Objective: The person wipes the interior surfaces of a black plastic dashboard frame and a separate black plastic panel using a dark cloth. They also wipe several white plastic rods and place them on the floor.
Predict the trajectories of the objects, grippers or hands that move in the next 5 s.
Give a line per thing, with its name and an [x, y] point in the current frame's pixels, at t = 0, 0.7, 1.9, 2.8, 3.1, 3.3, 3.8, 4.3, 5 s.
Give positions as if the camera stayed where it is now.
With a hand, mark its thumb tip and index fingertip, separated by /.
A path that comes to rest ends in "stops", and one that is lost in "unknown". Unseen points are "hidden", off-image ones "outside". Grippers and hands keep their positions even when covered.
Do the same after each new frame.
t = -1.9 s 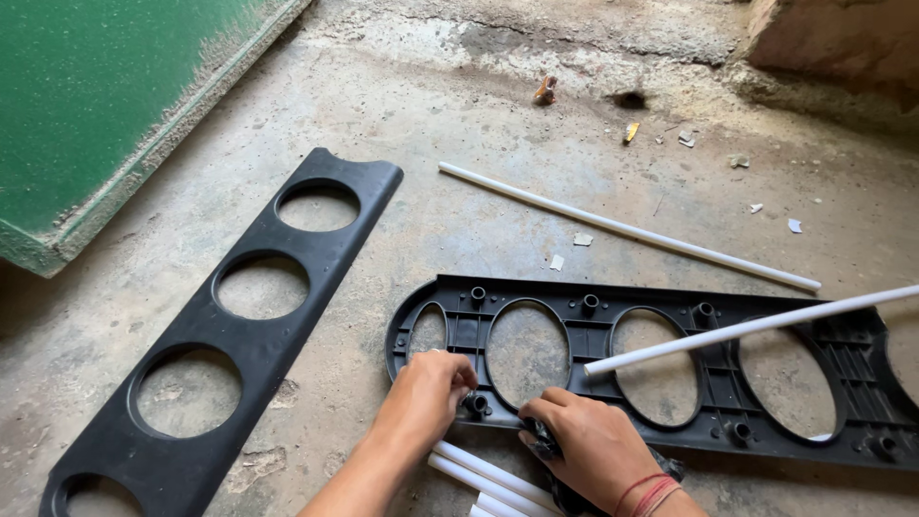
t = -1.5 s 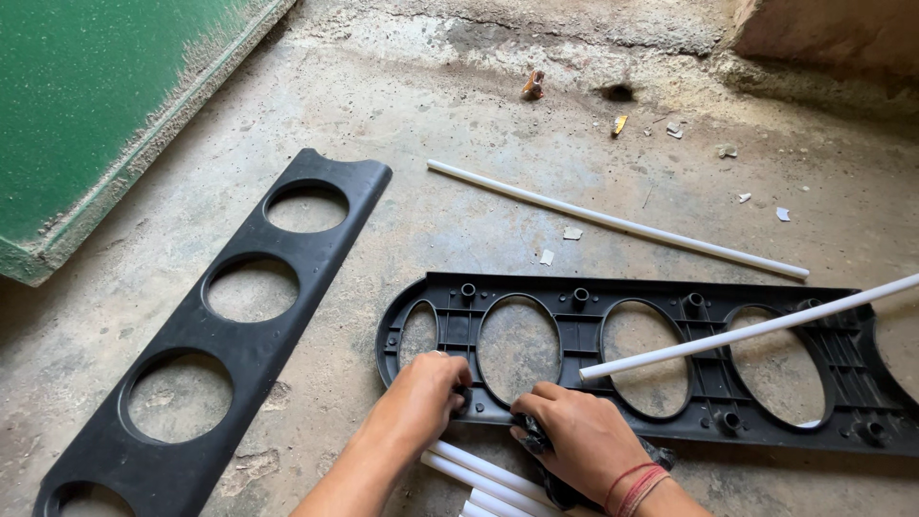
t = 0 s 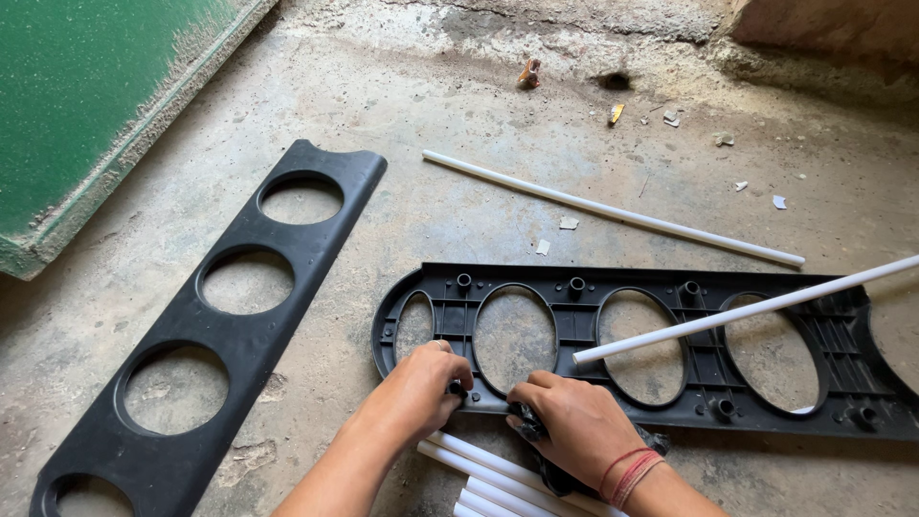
left hand: [451, 403]/[465, 388] [444, 396]/[467, 378] [450, 405]/[469, 383] [443, 391]/[464, 390] [446, 402]/[466, 390] [447, 405]/[466, 387] [457, 407]/[463, 387] [453, 408]/[450, 394] [473, 404]/[450, 385]
right hand: [512, 421]/[512, 401] [510, 419]/[514, 401] [514, 422]/[514, 403] [518, 426]/[515, 401] [519, 425]/[514, 400] [521, 425]/[514, 402] [530, 429]/[514, 402] [539, 431]/[514, 402] [543, 433]/[519, 405]

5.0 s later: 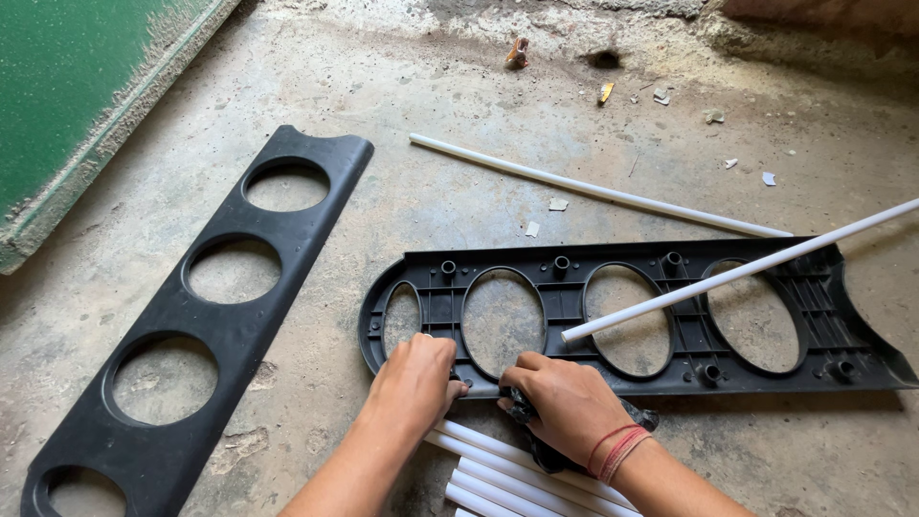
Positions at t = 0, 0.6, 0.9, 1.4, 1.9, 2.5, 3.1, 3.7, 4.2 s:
left hand: [464, 389]/[441, 371] [452, 387]/[438, 376] [442, 382]/[437, 379] [451, 385]/[443, 377] [451, 384]/[443, 371] [444, 384]/[444, 367] [444, 388]/[448, 370] [440, 372]/[444, 378] [444, 371]/[446, 379]
right hand: [534, 416]/[510, 389] [525, 411]/[510, 390] [523, 412]/[510, 390] [536, 408]/[514, 391] [521, 403]/[514, 391] [535, 407]/[510, 388] stops

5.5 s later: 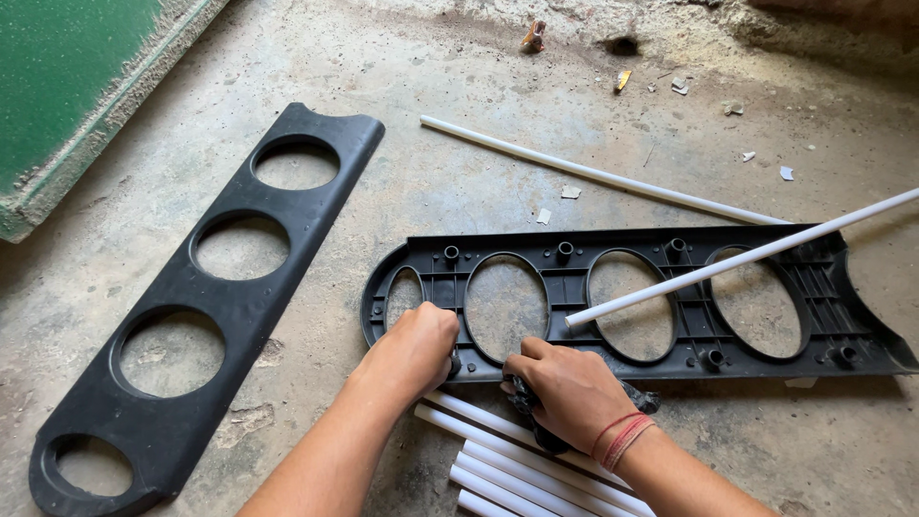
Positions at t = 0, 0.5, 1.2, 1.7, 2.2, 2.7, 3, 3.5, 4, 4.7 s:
white plastic rod: [745, 258] [745, 258] [745, 258] [745, 258] [745, 258] [745, 258] [745, 258] [745, 258] [745, 258] [783, 250]
dark cloth: [556, 416] [557, 416] [556, 415] [556, 416] [554, 414] [555, 416] [558, 416] [558, 416] [558, 414] [643, 353]
left hand: [434, 348]/[439, 347] [454, 362]/[445, 352] [452, 365]/[449, 350] [450, 361]/[448, 354] [446, 366]/[450, 355] [444, 358]/[450, 357] [445, 361]/[451, 355] [443, 359]/[448, 356] [446, 358]/[450, 353] [471, 331]/[459, 323]
right hand: [541, 396]/[517, 375] [539, 394]/[516, 375] [539, 393]/[518, 376] [538, 392]/[517, 374] [540, 394]/[516, 374] [543, 391]/[516, 373] [543, 392]/[517, 373] [534, 395]/[513, 377] [542, 392]/[515, 373] [627, 323]/[599, 300]

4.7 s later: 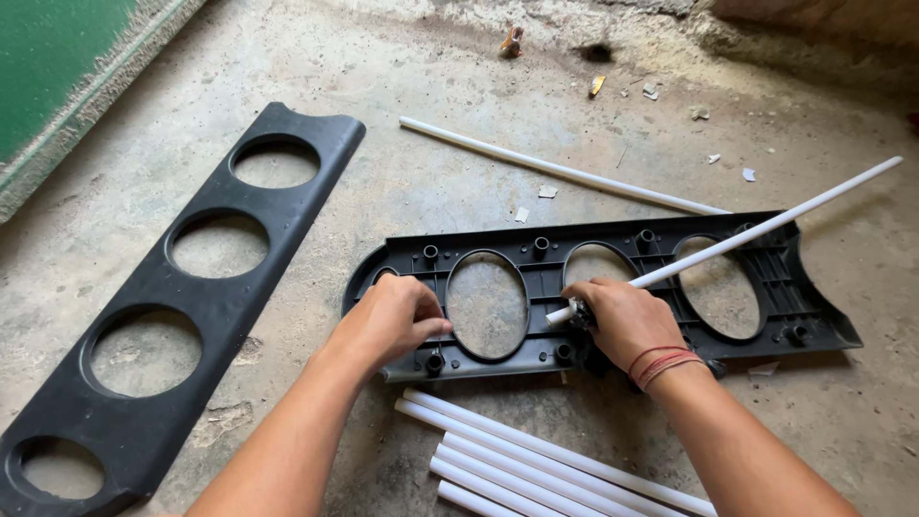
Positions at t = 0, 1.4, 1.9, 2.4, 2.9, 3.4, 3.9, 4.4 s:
white plastic rod: [725, 244] [688, 334] [674, 321] [594, 300] [597, 311] [535, 277] [583, 300] [618, 330]
dark cloth: [610, 345] [622, 358] [606, 345] [643, 334] [630, 348] [559, 300] [595, 317] [529, 318]
left hand: [450, 325]/[439, 318] [475, 323]/[458, 369] [486, 294]/[469, 341] [377, 222]/[387, 286] [438, 252]/[450, 292] [389, 220]/[397, 266] [394, 219]/[393, 277] [397, 232]/[399, 281]
right hand: [595, 317]/[570, 296] [532, 353]/[525, 314] [537, 338]/[519, 304] [608, 317]/[586, 287] [592, 332]/[577, 297] [541, 302]/[531, 237] [615, 324]/[607, 288] [549, 327]/[511, 273]

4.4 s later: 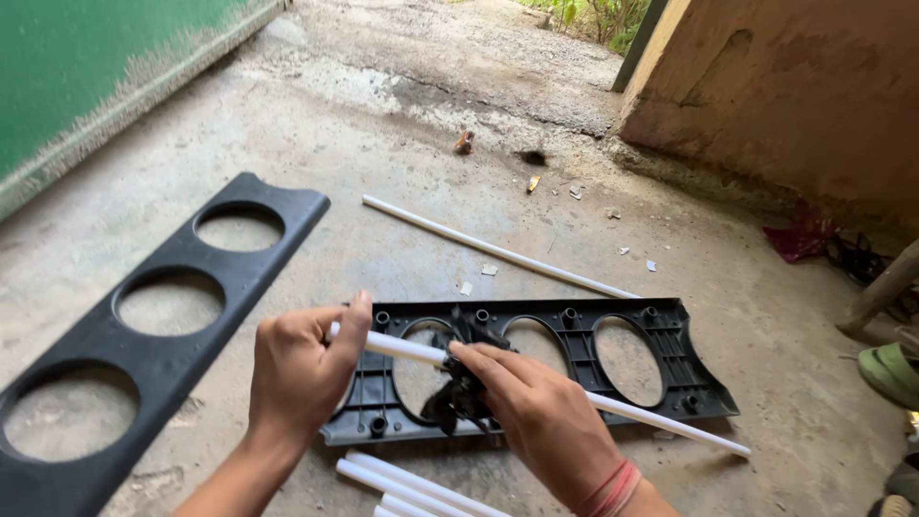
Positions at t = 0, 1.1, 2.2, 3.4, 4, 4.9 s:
white plastic rod: [543, 389] [558, 408] [592, 427] [484, 322] [783, 400] [322, 294]
dark cloth: [474, 381] [591, 438] [471, 446] [698, 363] outside [670, 408]
left hand: [363, 300]/[359, 344] [397, 322]/[376, 372] [458, 377]/[420, 419] [72, 237]/[144, 298] [454, 445]/[437, 476] outside
right hand: [490, 390]/[459, 340] [607, 426]/[587, 420] [478, 468]/[464, 381] [697, 354]/[689, 320] [518, 474]/[514, 455] [668, 415]/[662, 377]

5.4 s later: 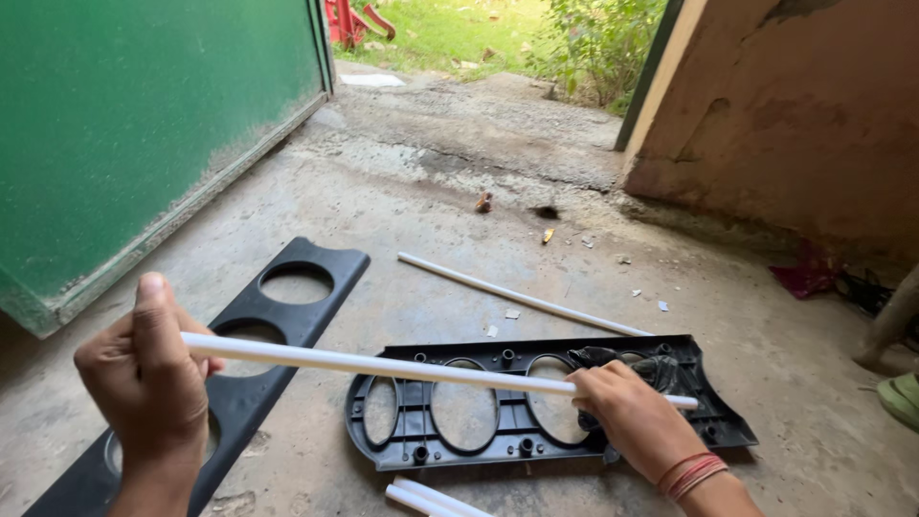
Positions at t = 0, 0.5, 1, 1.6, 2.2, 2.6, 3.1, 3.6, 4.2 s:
white plastic rod: [442, 373] [580, 267] [540, 260] [544, 268] [541, 270] [527, 270] [557, 276] [614, 353] [630, 375]
left hand: [146, 279]/[205, 349] [408, 445]/[433, 421] [415, 454]/[428, 445] [412, 459]/[424, 444] [418, 462]/[426, 445] [426, 463]/[426, 449] [394, 435]/[391, 390] [364, 432]/[346, 420] [367, 389]/[377, 391]
right hand: [576, 402]/[573, 397] [495, 352]/[487, 345] [457, 369]/[453, 363] [454, 383]/[453, 375] [449, 390]/[447, 380] [443, 390]/[450, 382] [456, 389]/[465, 373] [460, 412]/[475, 400] [493, 402]/[508, 393]

